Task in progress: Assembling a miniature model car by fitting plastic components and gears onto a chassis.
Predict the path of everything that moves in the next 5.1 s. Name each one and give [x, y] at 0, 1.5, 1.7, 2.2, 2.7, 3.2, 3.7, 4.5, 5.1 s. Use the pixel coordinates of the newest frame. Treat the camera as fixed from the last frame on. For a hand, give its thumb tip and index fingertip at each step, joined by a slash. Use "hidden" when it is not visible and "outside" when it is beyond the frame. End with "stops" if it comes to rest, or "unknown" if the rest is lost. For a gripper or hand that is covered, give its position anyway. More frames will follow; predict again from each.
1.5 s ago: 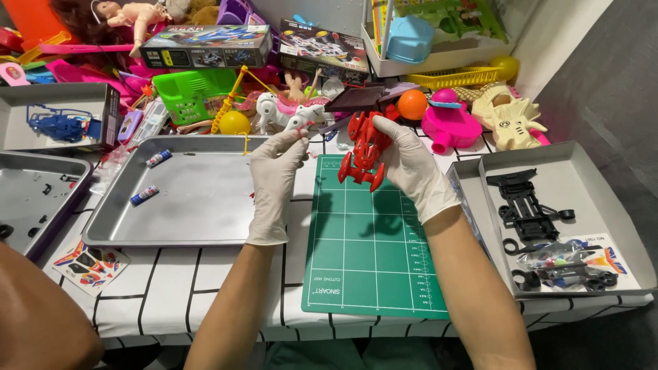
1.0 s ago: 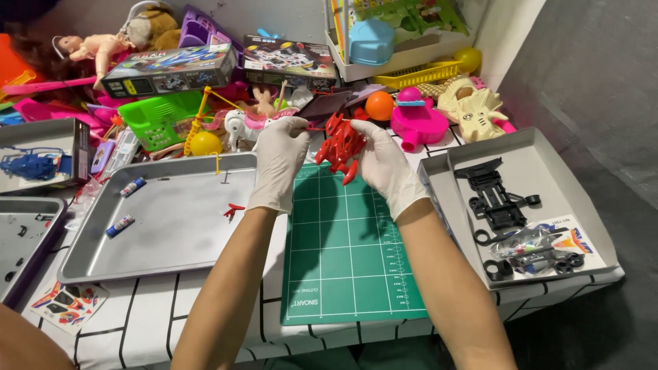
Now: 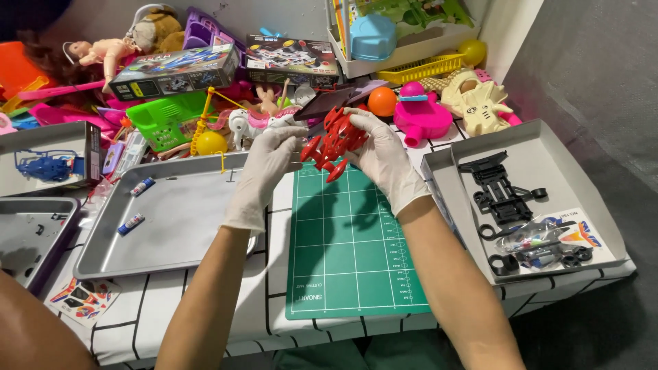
red model car body shell: [335, 142] [300, 159] [277, 156] [212, 186] [208, 205] stops
shallow gray cardboard kit box: [537, 197] [537, 197] [537, 197] [537, 197] [537, 197] [537, 197] [541, 191] [225, 125] [125, 152]
black model car chassis: [501, 190] [501, 190] [501, 190] [501, 190] [501, 190] [501, 190] [501, 190] [192, 119] [132, 165]
sticker sheet with white backing: [572, 236] [572, 236] [572, 236] [572, 236] [572, 236] [572, 236] [577, 230] [273, 154] hidden
clear plastic bag of small parts: [535, 243] [535, 243] [535, 243] [535, 243] [535, 243] [535, 243] [535, 236] [262, 175] [205, 191]
left hand: [293, 139]/[309, 130] [289, 183]/[283, 155] [248, 159]/[244, 143] [205, 198]/[202, 186] [232, 215]/[235, 201] [328, 200]/[336, 193] [335, 209]/[342, 199] [253, 174]/[259, 152] [191, 189]/[182, 179]
right hand: [351, 114]/[348, 107] [307, 137]/[304, 135] [307, 141]/[303, 139] [304, 155]/[298, 149] [327, 160]/[317, 146] [565, 193]/[572, 158] [603, 187]/[595, 186] [269, 111]/[261, 99] [182, 145]/[158, 128]

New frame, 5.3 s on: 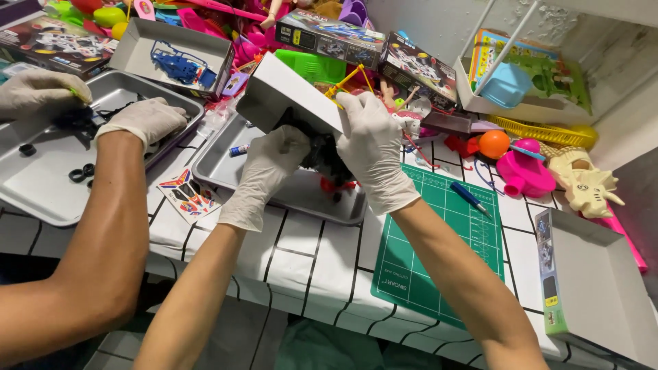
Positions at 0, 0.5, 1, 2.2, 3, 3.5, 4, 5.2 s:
shallow gray cardboard kit box: [295, 105] [287, 122] [325, 92] [631, 275] stops
black model car chassis: [300, 125] [292, 181] stops
clear plastic bag of small parts: [319, 154] [278, 163] [267, 161] [330, 137] [386, 163] [417, 178] [435, 179] [445, 183]
left hand: [310, 148]/[307, 139] [271, 152]/[268, 145] [260, 146]/[257, 138] [331, 130]/[327, 122] [390, 166]/[389, 140] [421, 170]/[420, 152] [442, 189]/[443, 168] [439, 175]/[447, 172]
right hand: [341, 114]/[338, 99] [338, 120]/[332, 118] [376, 101]/[374, 93] outside [416, 183]/[420, 145] [421, 175]/[423, 152] [437, 174]/[440, 162] [438, 195]/[442, 176]

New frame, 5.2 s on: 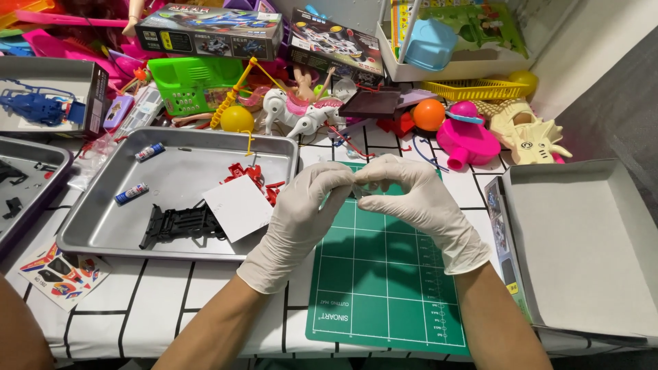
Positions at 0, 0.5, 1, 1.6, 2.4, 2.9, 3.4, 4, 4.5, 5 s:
left hand: [350, 181]/[356, 176] [354, 184]/[357, 178] [360, 187]/[357, 179] [355, 186]/[358, 184] [354, 187]/[355, 186] [355, 189]/[360, 186] [354, 190]/[361, 189] [350, 182]/[356, 180] [352, 187]/[359, 182] [350, 197]/[362, 183]
right hand: [354, 204]/[353, 181] [357, 189]/[362, 179] [356, 186]/[360, 182] [357, 193]/[357, 187] [355, 190]/[353, 191] [358, 200]/[359, 191] [359, 194]/[359, 194] [355, 196]/[362, 183] [357, 192]/[361, 187] [360, 198]/[358, 191]

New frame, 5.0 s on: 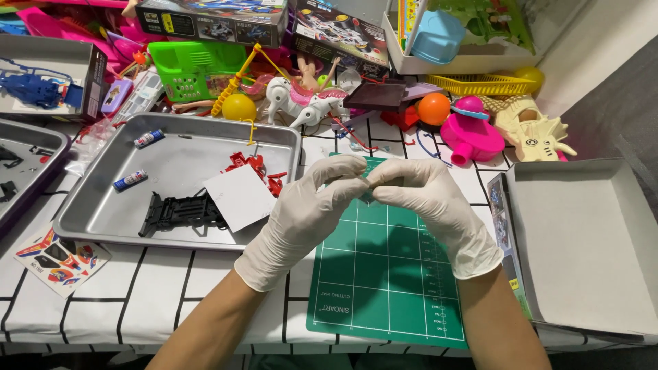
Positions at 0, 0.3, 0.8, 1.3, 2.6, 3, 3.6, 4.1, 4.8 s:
clear plastic bag of small parts: [367, 193] [367, 195] [365, 196] [366, 198] [342, 196] [345, 196] [347, 190] [351, 185] [354, 183]
left hand: [356, 190]/[368, 176] [356, 189]/[367, 173] [352, 187]/[364, 181] [359, 203]/[364, 198] [338, 191]/[339, 189] [341, 183]/[342, 183] [349, 181]/[348, 180] [350, 176]/[349, 175] [355, 179]/[352, 171]
right hand: [366, 191]/[364, 184] [367, 190]/[365, 186] [359, 191]/[361, 193] [364, 197]/[365, 200] [342, 188]/[341, 193] [342, 182]/[337, 184] [347, 177]/[341, 181] [351, 175]/[349, 178] [357, 175]/[355, 180]

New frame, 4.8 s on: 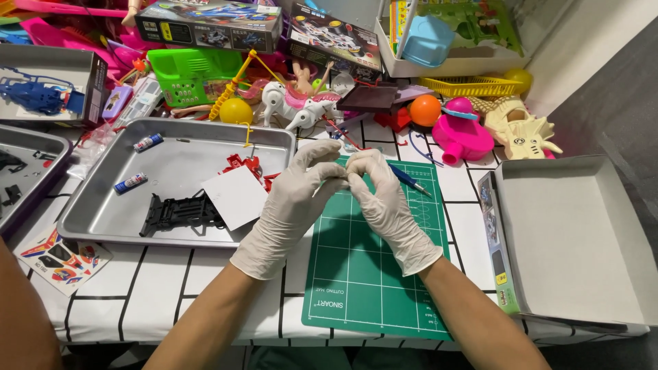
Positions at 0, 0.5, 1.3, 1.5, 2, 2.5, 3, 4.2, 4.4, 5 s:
clear plastic bag of small parts: [345, 181] [340, 181] [340, 187] [341, 184] [345, 195] [348, 207] [347, 211] [339, 206] [338, 207] [348, 201]
left hand: [346, 177]/[343, 170] [336, 175]/[340, 167] [335, 177]/[344, 164] [337, 169]/[339, 167] [343, 173]/[344, 169] [347, 183]/[346, 176] [346, 192]/[348, 183] [344, 188]/[343, 178] [344, 182]/[341, 175] [348, 185]/[345, 175]
right hand: [348, 173]/[346, 178] [342, 174]/[342, 178] [340, 176]/[333, 184] [343, 172]/[337, 172] [342, 182]/[342, 169] [349, 180]/[340, 175] [347, 187]/[346, 190] [347, 187]/[343, 176] [340, 198]/[341, 178] [345, 182]/[344, 175]

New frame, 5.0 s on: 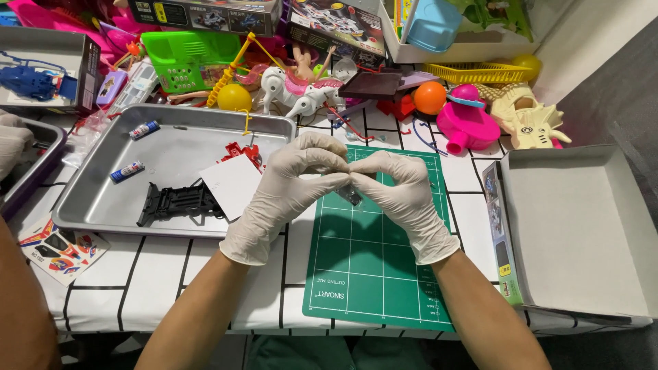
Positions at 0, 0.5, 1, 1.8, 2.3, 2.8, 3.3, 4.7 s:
clear plastic bag of small parts: [350, 191] [353, 193] [357, 193] [360, 192] [361, 195] [362, 198] [358, 196] [355, 198]
left hand: [350, 175]/[346, 164] [356, 174]/[354, 168] [351, 174]/[353, 173] [360, 179]/[356, 172] [360, 180]/[357, 175] [361, 185]/[358, 166] [359, 185]/[355, 168] [357, 188]/[353, 189]
right hand: [346, 172]/[345, 165] [353, 174]/[350, 167] [355, 175]/[351, 175] [352, 174]/[353, 177] [353, 177]/[352, 179] [359, 177]/[357, 174] [363, 175]/[358, 168] [353, 190]/[349, 186]

